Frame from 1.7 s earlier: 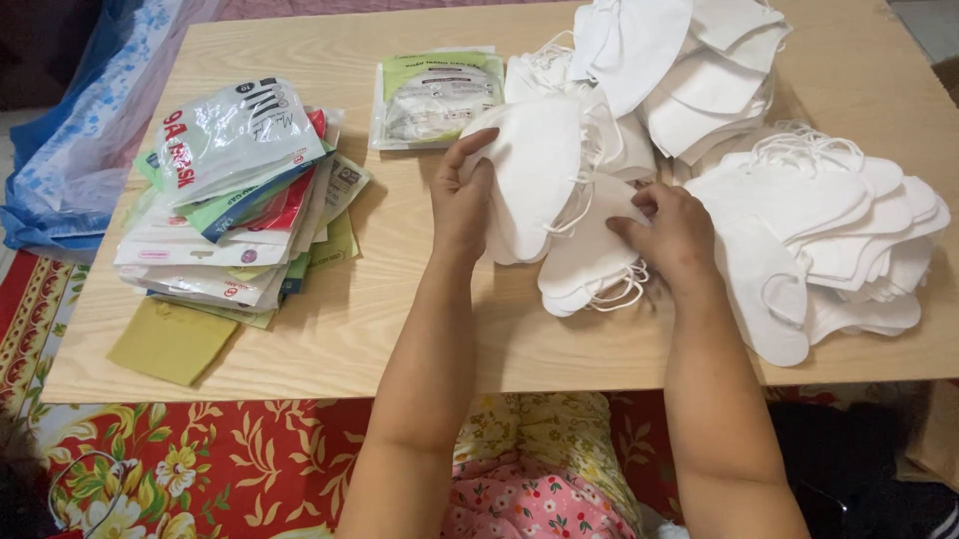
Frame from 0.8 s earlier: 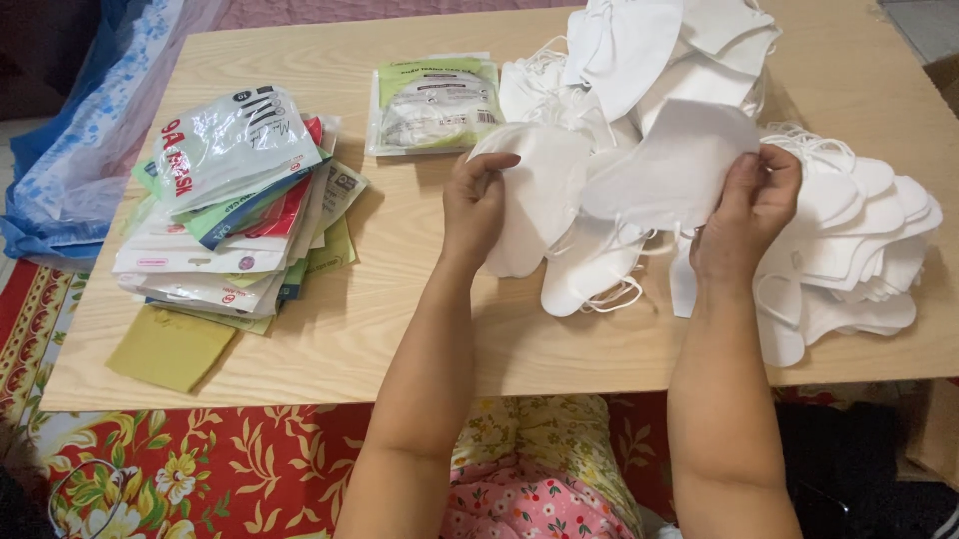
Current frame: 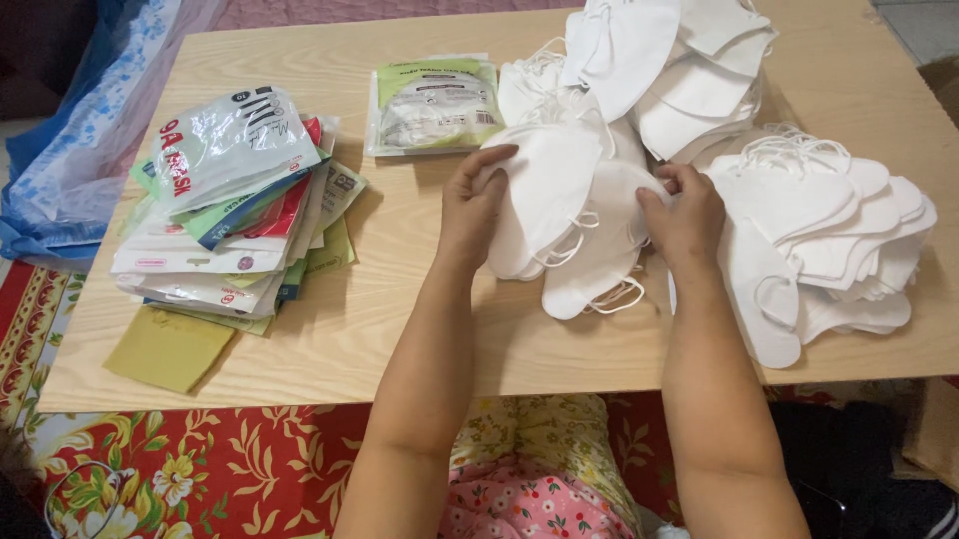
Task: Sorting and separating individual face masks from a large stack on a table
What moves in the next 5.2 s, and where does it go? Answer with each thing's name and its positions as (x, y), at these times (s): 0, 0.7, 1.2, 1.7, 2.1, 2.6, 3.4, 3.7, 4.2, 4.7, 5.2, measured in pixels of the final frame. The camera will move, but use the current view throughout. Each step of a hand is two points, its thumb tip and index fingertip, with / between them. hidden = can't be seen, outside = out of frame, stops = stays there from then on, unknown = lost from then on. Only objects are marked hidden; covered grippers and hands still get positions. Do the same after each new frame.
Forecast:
bunch of white face masks: (542, 195) (564, 222) (525, 176) (537, 190) (572, 227) (576, 223) (584, 209) (523, 163) (524, 178) (550, 225) (570, 217)
white face mask: (607, 225) (579, 210) hidden hidden hidden hidden hidden hidden hidden hidden hidden
white face mask: hidden hidden (585, 248) (657, 207) (598, 209) (591, 211) hidden hidden hidden hidden hidden
white face mask: hidden hidden hidden hidden hidden hidden hidden (582, 230) (623, 190) (616, 193) (599, 186)
left hand: (500, 174)/(509, 147) (554, 186)/(546, 176) (477, 159)/(473, 150) (497, 171)/(509, 151) (555, 179)/(557, 176) (565, 170)/(561, 178) (558, 181)/(549, 173) (475, 150)/(477, 142) (479, 166)/(444, 114) (541, 163)/(549, 163) (531, 166)/(541, 177)
right hand: (641, 191)/(661, 173) (626, 170)/(635, 169) (606, 227)/(621, 213) (706, 155)/(713, 153) (655, 168)/(660, 153) (660, 160)/(661, 153) (691, 155)/(686, 159) (600, 195)/(633, 174) (688, 157)/(693, 155) stops

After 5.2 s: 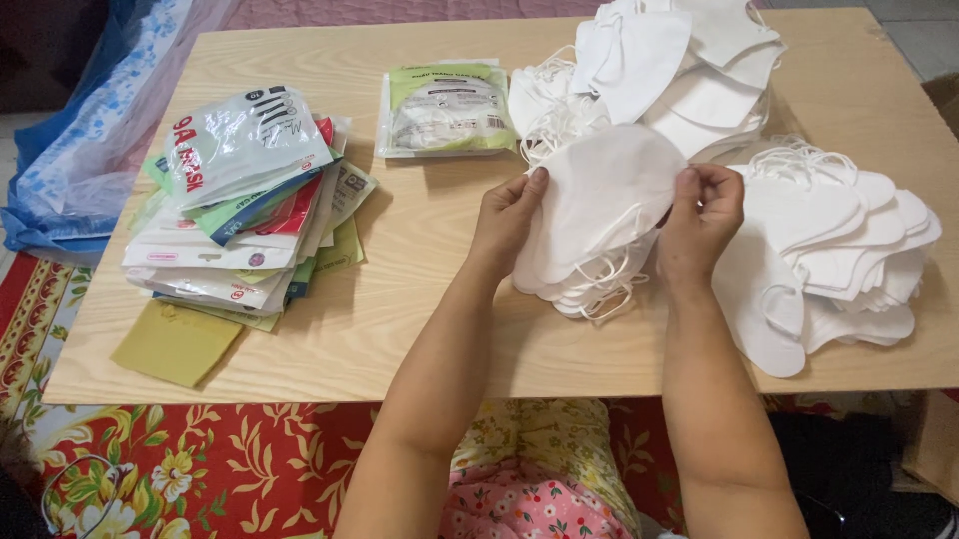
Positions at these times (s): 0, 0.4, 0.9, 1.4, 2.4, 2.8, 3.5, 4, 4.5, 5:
bunch of white face masks: (577, 225) (583, 214) (530, 180) (540, 201) (544, 182) (523, 175) (521, 178) (569, 225) (556, 223) (534, 182)
white face mask: hidden hidden (583, 233) (629, 180) hidden hidden hidden hidden hidden hidden
white face mask: hidden hidden hidden hidden hidden (573, 247) (630, 195) (595, 193) (613, 187) hidden
left hand: (539, 172)/(548, 184) (557, 191)/(520, 129) (506, 174)/(502, 160) (520, 167)/(523, 150) (504, 157)/(501, 147) (481, 168)/(479, 148) (476, 169)/(479, 144) (554, 174)/(557, 167) (540, 171)/(545, 179) (496, 161)/(472, 126)
right hand: (700, 167)/(705, 169) (656, 174)/(661, 177) (609, 209)/(635, 181) (675, 165)/(680, 172) (608, 188)/(633, 182) (605, 210)/(614, 202) (709, 169)/(709, 166) (663, 171)/(664, 175) (678, 164)/(679, 168) (599, 214)/(647, 168)

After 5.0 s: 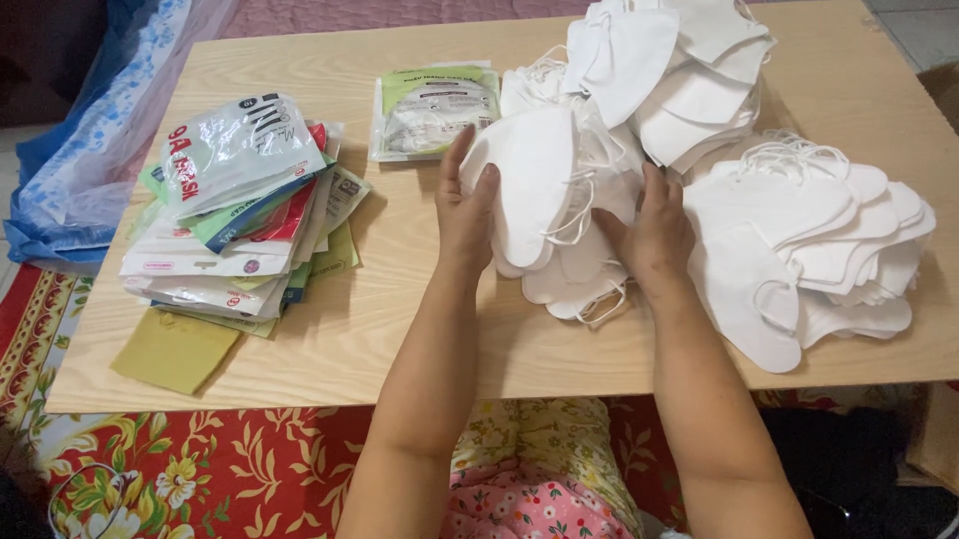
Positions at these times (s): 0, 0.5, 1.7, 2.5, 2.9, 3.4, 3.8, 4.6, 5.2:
bunch of white face masks: (532, 183) (533, 186) (529, 183) (557, 214) (536, 201) (535, 200) (536, 200) (569, 217) (525, 178)
left hand: (494, 163)/(469, 128) (491, 173)/(493, 154) (488, 168)/(482, 151) (537, 187)/(531, 180) (507, 171)/(502, 167) (507, 171)/(500, 166) (497, 175)/(494, 155) (529, 167)/(537, 167) (481, 153)/(482, 150)
right hand: (599, 213)/(645, 166) (638, 180)/(649, 176) (651, 200)/(662, 177) (646, 175)/(647, 171) (619, 214)/(663, 179) (618, 215)/(632, 191) (634, 198)/(640, 190) (635, 172)/(648, 169) (576, 237)/(607, 213)

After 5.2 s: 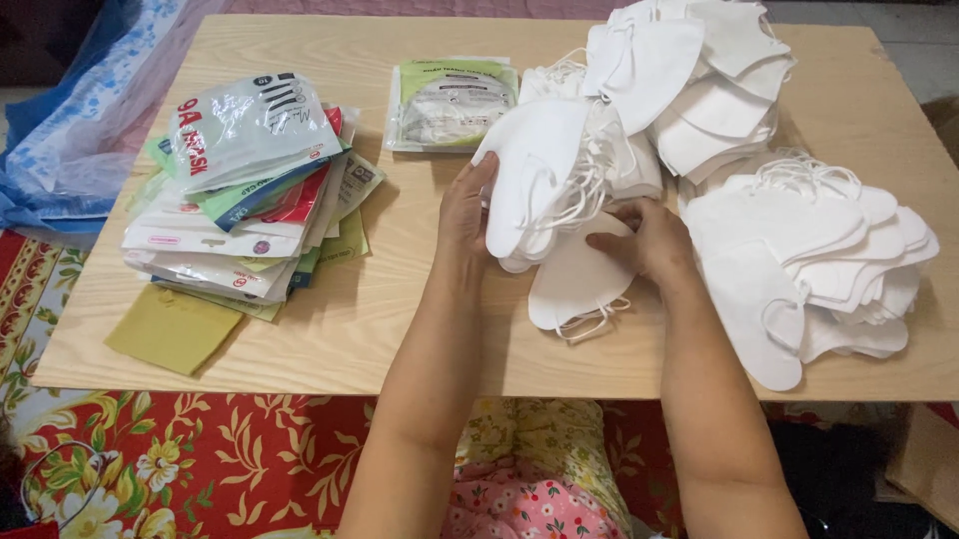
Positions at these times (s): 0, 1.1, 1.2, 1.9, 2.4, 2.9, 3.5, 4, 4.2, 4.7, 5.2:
bunch of white face masks: (539, 177) (565, 225) (564, 224) (568, 221) (571, 234) (562, 225) (554, 218) (570, 216) stops
white face mask: hidden (644, 241) (643, 239) (690, 205) (585, 221) hidden hidden hidden hidden hidden hidden
white face mask: hidden hidden hidden hidden hidden (655, 210) (744, 188) hidden hidden hidden hidden
left hand: (498, 148)/(498, 145) (538, 189)/(533, 185) (543, 189)/(539, 182) (539, 181)/(541, 173) (545, 192)/(541, 168) (528, 194)/(549, 179) (511, 158)/(537, 175) (541, 188)/(529, 137) (533, 188)/(542, 163) (532, 188)/(543, 167) (530, 191)/(541, 173)
right hand: (586, 238)/(617, 217) (661, 235)/(691, 202) (663, 229)/(679, 219) (736, 185)/(751, 183) (628, 170)/(639, 167) (705, 166)/(711, 170) (769, 164)/(761, 169) (660, 206)/(680, 184) (660, 217)/(678, 198) (648, 223)/(667, 216) (667, 209)/(685, 186)

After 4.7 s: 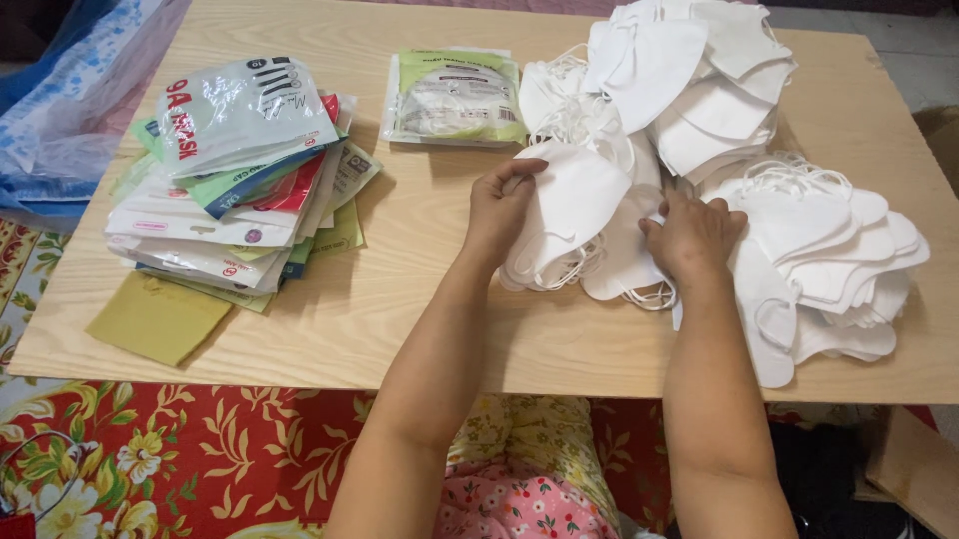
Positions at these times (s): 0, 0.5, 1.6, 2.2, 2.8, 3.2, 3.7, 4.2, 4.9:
bunch of white face masks: (563, 210) (561, 210) (574, 225) (564, 205) (557, 204) (545, 199) (499, 166) (459, 163) (493, 175)
small stack of white face masks: hidden hidden hidden hidden hidden hidden (558, 233) (545, 227) (697, 250)
white face mask: hidden hidden hidden hidden (701, 173) (651, 210) hidden hidden hidden
left hand: (530, 183)/(541, 163) (528, 187)/(540, 169) (554, 174)/(556, 180) (531, 184)/(540, 159) (524, 179)/(538, 164) (498, 133)/(533, 156) (476, 131)/(483, 116) (484, 140)/(489, 121) (475, 161)/(469, 136)
right hand: (643, 222)/(662, 215) (662, 208)/(681, 186) (724, 165)/(731, 168) (640, 204)/(679, 157) (785, 163)/(785, 156) (715, 148)/(726, 136) (601, 174)/(637, 161) (557, 220)/(618, 167) (559, 212)/(582, 188)

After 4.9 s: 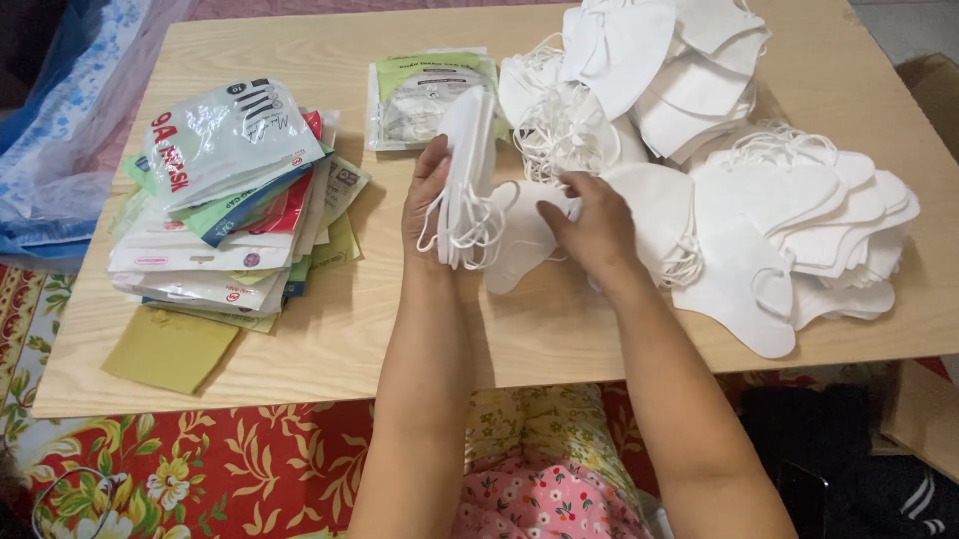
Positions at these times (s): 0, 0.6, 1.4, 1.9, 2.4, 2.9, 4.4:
bunch of white face masks: (469, 177) (457, 176) (540, 268) (542, 250) (534, 242) (536, 247) (528, 236)
white face mask: hidden hidden hidden hidden (629, 224) (645, 172) hidden
left hand: (449, 165)/(441, 141) (440, 164)/(436, 142) (528, 225)/(525, 214) (517, 198)/(508, 177) (512, 221)/(515, 203) (514, 213)/(524, 208) (500, 206)/(500, 202)
right hand: (540, 207)/(560, 180) (573, 204)/(570, 197) (613, 204)/(613, 195) (657, 216)/(683, 193) (663, 194)/(666, 170) (711, 145)/(704, 141) (647, 202)/(647, 176)

